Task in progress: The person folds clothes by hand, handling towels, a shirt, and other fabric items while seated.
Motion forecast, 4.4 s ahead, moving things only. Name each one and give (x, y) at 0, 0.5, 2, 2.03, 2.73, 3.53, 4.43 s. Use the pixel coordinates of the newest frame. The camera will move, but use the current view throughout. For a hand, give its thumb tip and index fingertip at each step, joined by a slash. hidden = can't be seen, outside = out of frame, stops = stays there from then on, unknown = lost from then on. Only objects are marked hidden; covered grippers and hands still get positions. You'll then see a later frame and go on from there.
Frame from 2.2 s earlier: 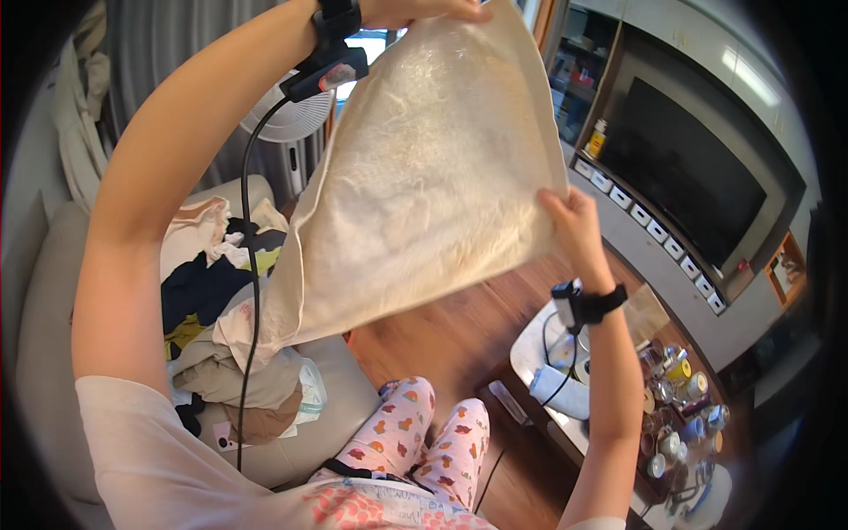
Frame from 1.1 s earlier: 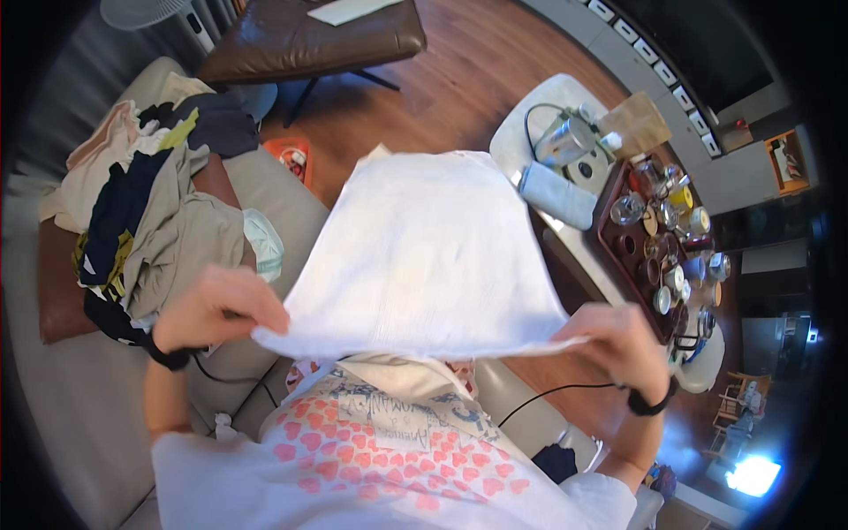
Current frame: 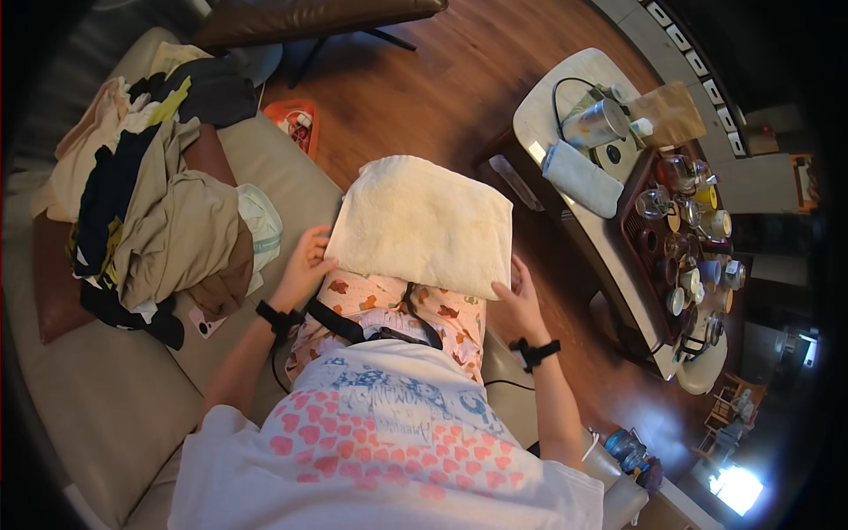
cream towel with red lettering: (421, 228) (418, 254) (417, 288) (416, 286) (427, 224) (440, 208) (412, 249)
left hand: (339, 259)/(330, 226) (319, 326)/(324, 307) (275, 372)/(287, 357) (277, 362)/(287, 347) (391, 151)/(388, 150) (336, 141)/(352, 133) (348, 322)/(363, 312)
right hand: (495, 283)/(513, 252) (500, 346)/(500, 317) (551, 376)/(551, 367) (554, 366)/(555, 357) (507, 204)/(504, 209) (485, 306)/(472, 287) (473, 327)/(462, 308)

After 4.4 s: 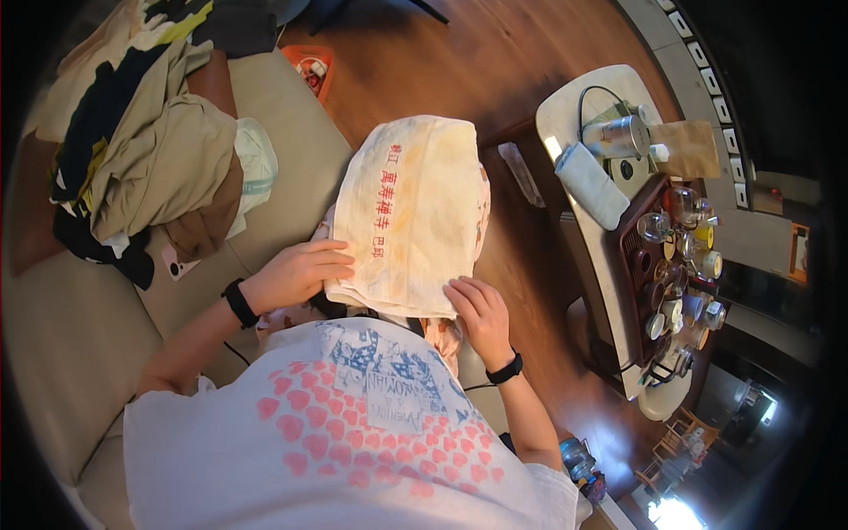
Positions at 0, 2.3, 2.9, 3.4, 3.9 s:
cream towel with red lettering: (411, 219) (393, 223) (608, 187) (591, 190) (599, 182)
left hand: (331, 284)/(349, 276) (333, 205)/(329, 185) (564, 159)/(552, 138) (557, 149)/(558, 138) (147, 29)/(127, 41)
right hand: (459, 311)/(452, 289) (445, 230)/(459, 220) (628, 208)/(643, 213) (594, 193)/(613, 194) (603, 214)/(622, 202)

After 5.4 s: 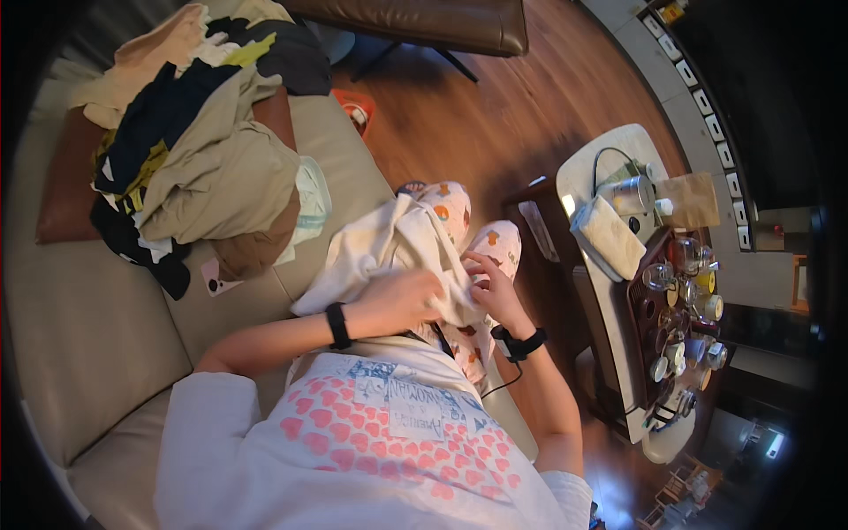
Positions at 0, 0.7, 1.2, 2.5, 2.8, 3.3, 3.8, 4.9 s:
plain white towel: (391, 258) (405, 250) (548, 89) (449, 266) (448, 270) (447, 277) (431, 281) (569, 175)
left hand: (430, 313)/(431, 295) (454, 323)/(470, 304) outside (361, 266)/(358, 228) (343, 309)/(349, 292) (325, 306)/(337, 301) (328, 338)/(336, 332) (455, 46)/(451, 34)
right hand: (472, 289)/(468, 252) (446, 320)/(442, 263) (642, 128)/(637, 96) (492, 325)/(511, 294) (489, 349)/(502, 321) (508, 368)/(506, 351) (464, 378)/(478, 354) (667, 194)/(657, 185)

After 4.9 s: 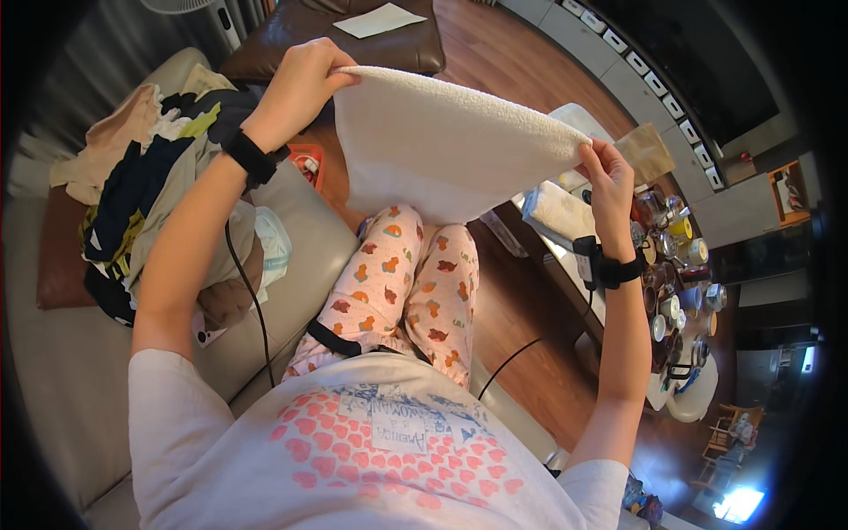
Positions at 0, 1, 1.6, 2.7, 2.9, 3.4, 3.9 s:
plain white towel: (444, 146) (405, 288) (402, 280) (458, 219) (467, 191) (411, 262) (412, 264)
left hand: (349, 78)/(345, 70) (331, 241)/(327, 243) (368, 245)/(372, 231) (376, 183)/(383, 174) (388, 126)/(394, 121) (348, 293)/(351, 286) (373, 274)/(359, 280)
right hand: (584, 144)/(575, 141) (507, 262)/(502, 268) (459, 258)/(457, 258) (498, 258)/(500, 240) (514, 259)/(521, 247) (419, 337)/(418, 328) (447, 327)/(466, 303)

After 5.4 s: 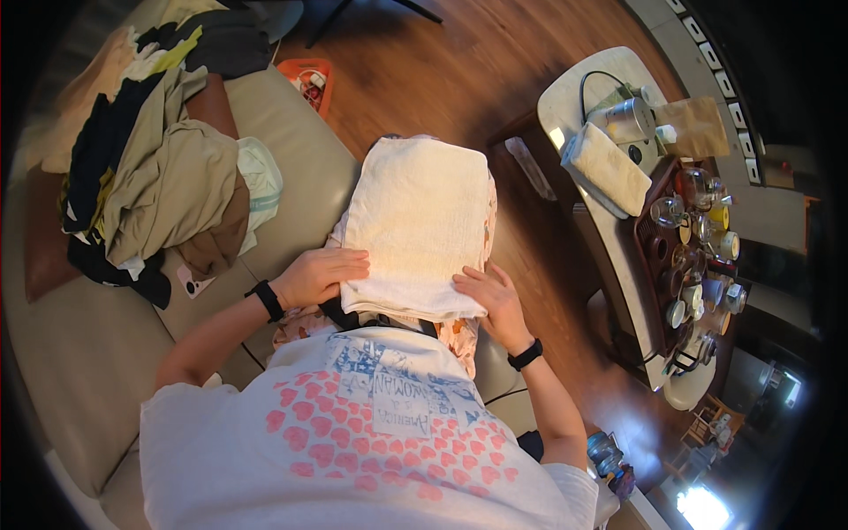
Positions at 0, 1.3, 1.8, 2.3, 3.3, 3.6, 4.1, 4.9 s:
plain white towel: (417, 228) (418, 201) (410, 234) (412, 223) (597, 160) (600, 165) (620, 170) (620, 170)
peach towel with a dark stripe: (90, 93) (90, 93) (90, 93) (90, 93) (90, 93) (90, 93) (99, 76) hidden
left hand: (344, 278)/(365, 273) (346, 225)/(368, 214) (338, 240)/(340, 237) (358, 202)/(355, 173) (575, 145)/(568, 130) (491, 42)/(480, 31) (98, 89)/(86, 108) unknown
right hand: (473, 306)/(460, 285) (476, 244)/(463, 222) (472, 268)/(473, 263) (461, 226)/(475, 216) (617, 169)/(643, 164) (602, 166)/(627, 162) (610, 190)/(637, 179) (518, 100)/(541, 63)

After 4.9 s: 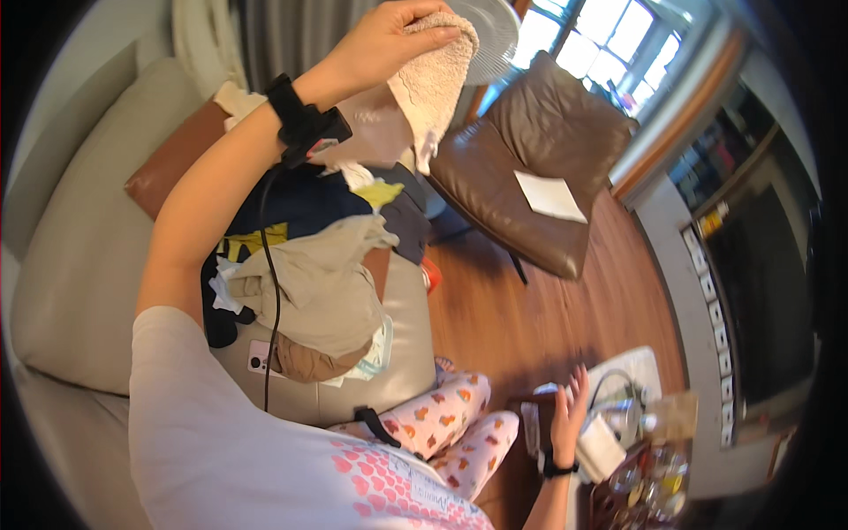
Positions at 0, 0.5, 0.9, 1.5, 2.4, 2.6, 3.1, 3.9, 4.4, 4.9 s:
peach towel with a dark stripe: (417, 93) (563, 341) (577, 391) (601, 365) (472, 453) (461, 438) (454, 439) (474, 455) (458, 480) (447, 446)
left hand: (457, 28)/(462, 34) (594, 253)/(584, 256) (592, 353)/(593, 330) (550, 282)/(540, 271) (428, 388)/(423, 391) (427, 388)/(422, 384) (358, 437)/(371, 414) (379, 431)/(396, 435) (368, 446)/(376, 438) (423, 388)/(422, 381)
right hand: (560, 391)/(583, 370) (531, 347)/(602, 312) (620, 348)/(614, 339) (671, 356)/(667, 340) (523, 474)/(514, 473) (508, 460)/(508, 455) (465, 510)/(488, 492) (512, 522)/(520, 513) outside (506, 457)/(505, 455)

